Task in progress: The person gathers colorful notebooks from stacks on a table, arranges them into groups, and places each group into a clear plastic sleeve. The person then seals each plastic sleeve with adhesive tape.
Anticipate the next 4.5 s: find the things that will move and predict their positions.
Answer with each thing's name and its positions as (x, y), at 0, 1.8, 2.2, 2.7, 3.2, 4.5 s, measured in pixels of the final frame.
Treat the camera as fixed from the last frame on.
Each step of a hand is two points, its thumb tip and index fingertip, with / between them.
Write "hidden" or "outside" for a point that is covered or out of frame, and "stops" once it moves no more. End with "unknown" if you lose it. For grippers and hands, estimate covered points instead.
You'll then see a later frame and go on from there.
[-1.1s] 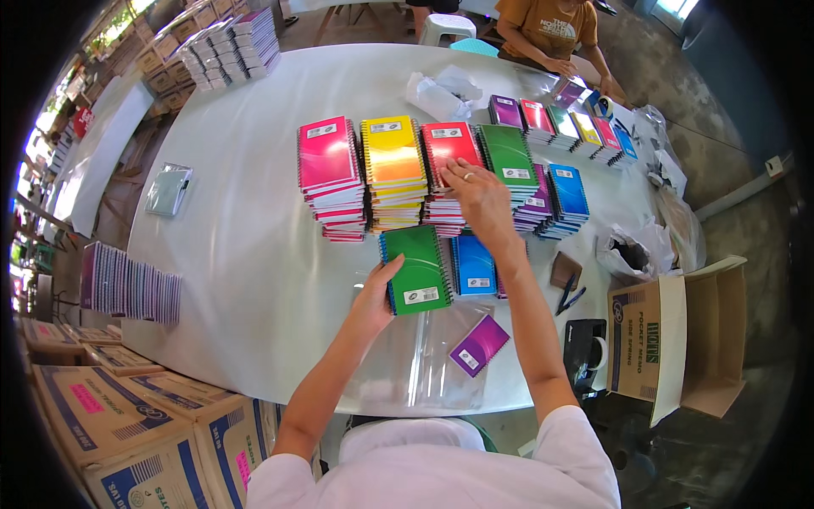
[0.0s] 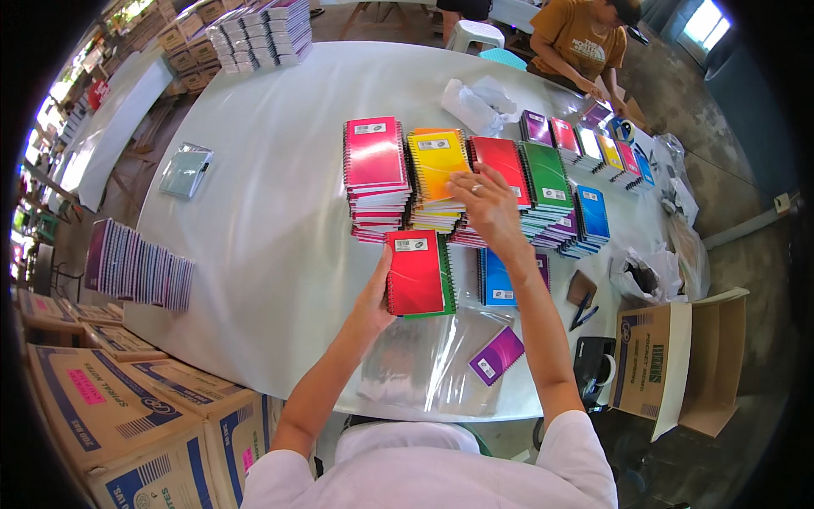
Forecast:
bundle of colorful spiral notebooks: (418, 272) (457, 299) (480, 296) (486, 290) (481, 291) (432, 306)
blue spiral notebook: (593, 211) (593, 211) (593, 211) (593, 211) (597, 248) hidden
left hand: (385, 247)/(415, 246) (445, 292)/(450, 285) (467, 286)/(468, 281) (460, 286)/(470, 283) (460, 289)/(466, 280) (425, 327)/(409, 268)
right hand: (466, 200)/(452, 186) (493, 293)/(508, 289) (541, 287)/(553, 293) (580, 243)/(585, 242) (620, 242)/(620, 230) (427, 332)/(446, 285)

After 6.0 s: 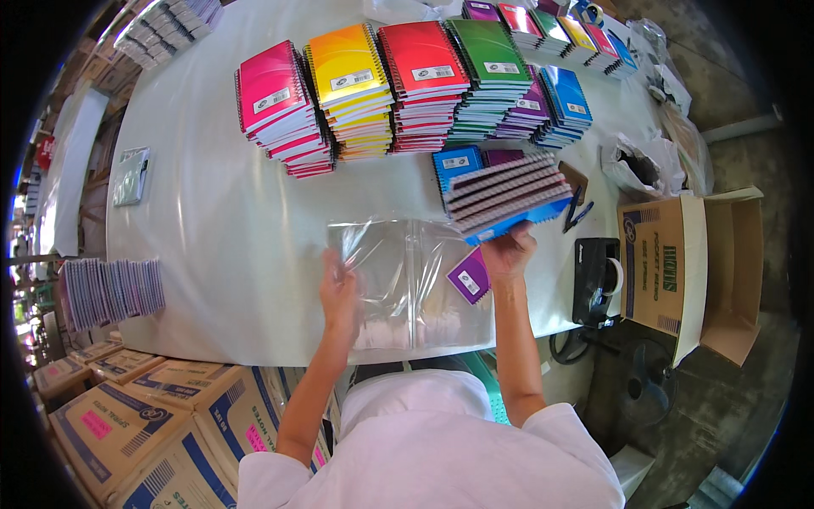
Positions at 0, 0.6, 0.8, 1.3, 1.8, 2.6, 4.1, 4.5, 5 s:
bundle of colorful spiral notebooks: (506, 200) (522, 264) (463, 271) (443, 263) (420, 278) (410, 284) (409, 276) (411, 272) (416, 276)
blue spiral notebook: (519, 223) (533, 269) (477, 270) (447, 263) (422, 300) hidden (409, 276) (411, 272) (416, 276)
left hand: (352, 272)/(328, 251) (406, 320)/(425, 276) (390, 302)/(413, 260) (363, 308)/(378, 281) (403, 315)/(372, 241) (390, 306)/(385, 255) (363, 294)/(356, 263) (408, 273)/(380, 235) (404, 270)/(385, 240)
right hand: (521, 228)/(508, 190) (535, 268)/(527, 253) (478, 268)/(466, 262) (445, 260)/(443, 255) (418, 306)/(431, 256) (413, 304)/(420, 263) (480, 289)/(491, 291) (406, 311)/(406, 294) (437, 218)/(424, 197)

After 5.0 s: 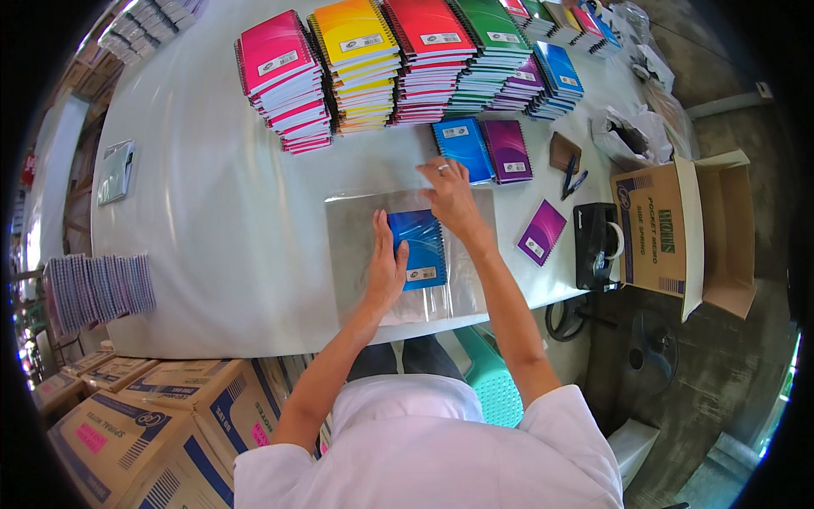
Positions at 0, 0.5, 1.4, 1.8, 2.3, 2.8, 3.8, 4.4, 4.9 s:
bundle of colorful spiral notebooks: (416, 248) (409, 247) (407, 243) (413, 250) (410, 256) (411, 255) (399, 250) (402, 251) (410, 254)
blue spiral notebook: (416, 248) (409, 247) (407, 243) (413, 250) (410, 256) (411, 255) (399, 250) (402, 251) (410, 254)
left hand: (404, 241)/(382, 212) (350, 279)/(345, 252) (344, 228)/(365, 198) (389, 241)/(409, 233) (397, 247)/(420, 235) (399, 244)/(418, 233) (390, 216)/(440, 183) (389, 240)/(432, 170) (398, 241)/(439, 176)
right hand: (434, 186)/(420, 165) (421, 278)/(406, 263) (395, 280)/(401, 281) (404, 282)/(403, 282) (424, 272)/(403, 260) (443, 270)/(423, 260) (603, 273)/(601, 272) (474, 258)/(482, 257) (406, 252)/(428, 240)

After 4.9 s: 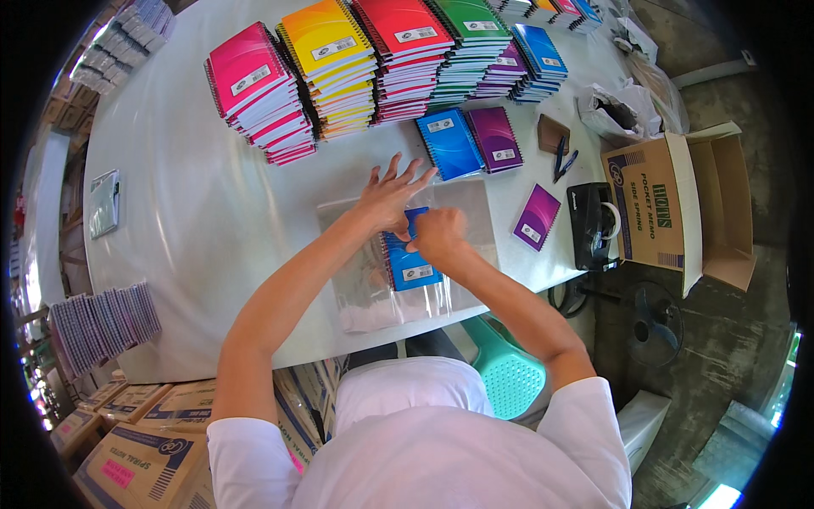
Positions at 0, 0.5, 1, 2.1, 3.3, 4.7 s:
clear plastic sleeve: (411, 255) (409, 251) (422, 253) (421, 252) (421, 241) (414, 246)
left hand: (398, 241)/(435, 171) (368, 202)/(353, 180) (403, 279)/(373, 208) (396, 279)/(407, 252) (416, 249)/(422, 213) (384, 267)/(417, 239)
right hand: (407, 250)/(428, 237) (414, 242)/(432, 225) (445, 275)/(451, 227) (440, 287)/(441, 256) (437, 249)/(436, 232) (607, 288)/(609, 292)

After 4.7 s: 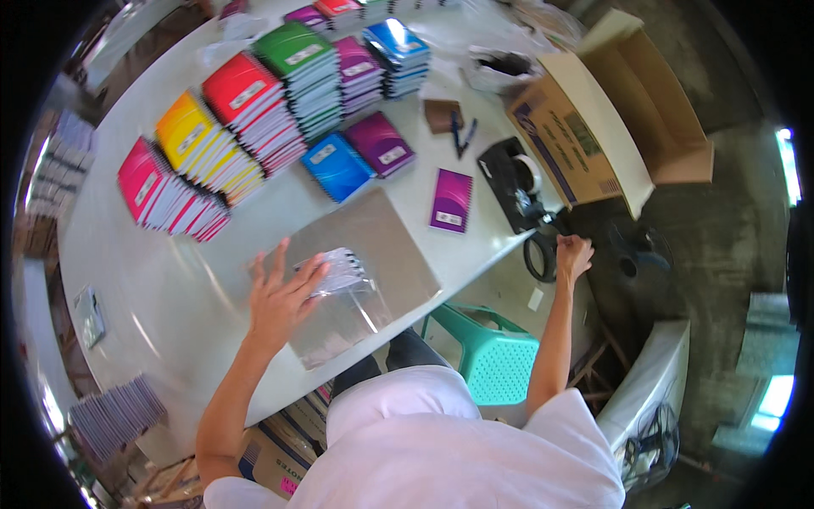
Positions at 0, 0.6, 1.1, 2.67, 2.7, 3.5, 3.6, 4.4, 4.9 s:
bundle of colorful spiral notebooks: (333, 272) (342, 272) (342, 268) (329, 260) stops
clear plastic sleeve: (333, 272) (342, 272) (342, 268) (330, 262) stops
left hand: (311, 300)/(325, 266) (330, 291)/(332, 243) (288, 238)/(277, 206) (309, 302)/(297, 278) (317, 303)/(308, 279) (320, 283)/(321, 260) (319, 279)/(319, 256) (317, 285)/(323, 244) (310, 290)/(319, 250)
right hand: (562, 242)/(565, 245) (344, 288)/(344, 301) (308, 313)/(294, 303) (365, 277)/(351, 249) (361, 281)/(346, 252) (344, 272)/(336, 256) (340, 265)/(335, 250) (340, 258)/(320, 249) (549, 209)/(550, 210)

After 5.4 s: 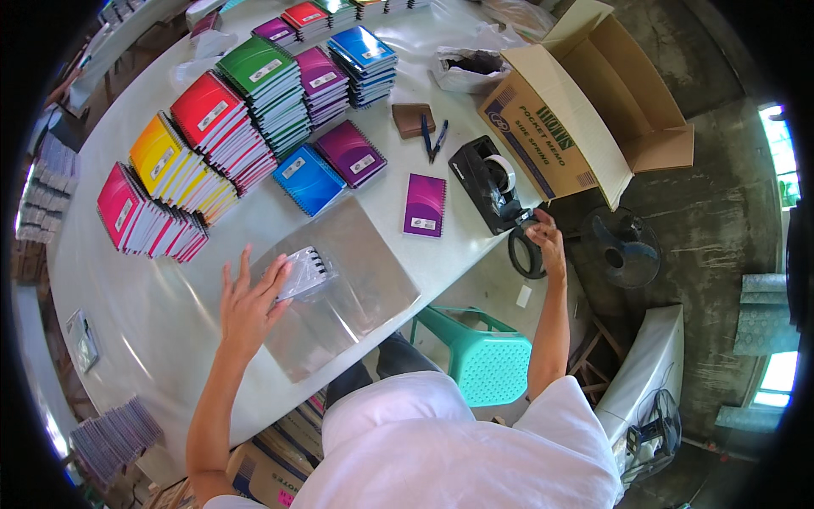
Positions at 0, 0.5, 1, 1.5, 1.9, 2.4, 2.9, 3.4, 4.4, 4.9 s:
bundle of colorful spiral notebooks: (300, 272) (297, 274) (303, 273) (294, 305) (143, 407) (158, 410) (153, 415) stops
clear plastic sleeve: (300, 272) (297, 274) (303, 273) (294, 305) (143, 407) (158, 410) (153, 415) stops
purple spiral notebook: (318, 70) (318, 70) (318, 70) (318, 70) (318, 70) (318, 70) (318, 70) (319, 70) (291, 212) (279, 230)
purple spiral notebook: (350, 153) (350, 153) (350, 153) (350, 153) (350, 153) (350, 153) (350, 153) (350, 153) (347, 160) (296, 248)
left hand: (280, 303)/(287, 265) (292, 298)/(297, 260) (309, 281)/(299, 233) (317, 338)/(315, 301) (240, 455)/(211, 454) (285, 456)/(263, 447) (212, 384)/(192, 367) (306, 199)/(301, 172) (267, 215)/(289, 206) (268, 235)/(287, 225)
right hand: (528, 231)/(529, 235) (305, 283)/(311, 294) (311, 291)/(322, 297) (325, 272)/(328, 272) (145, 391)/(144, 352) (159, 404)/(155, 375) (268, 289)/(260, 289) (356, 91)/(337, 82) (370, 152)/(360, 139) (327, 177)/(339, 162)

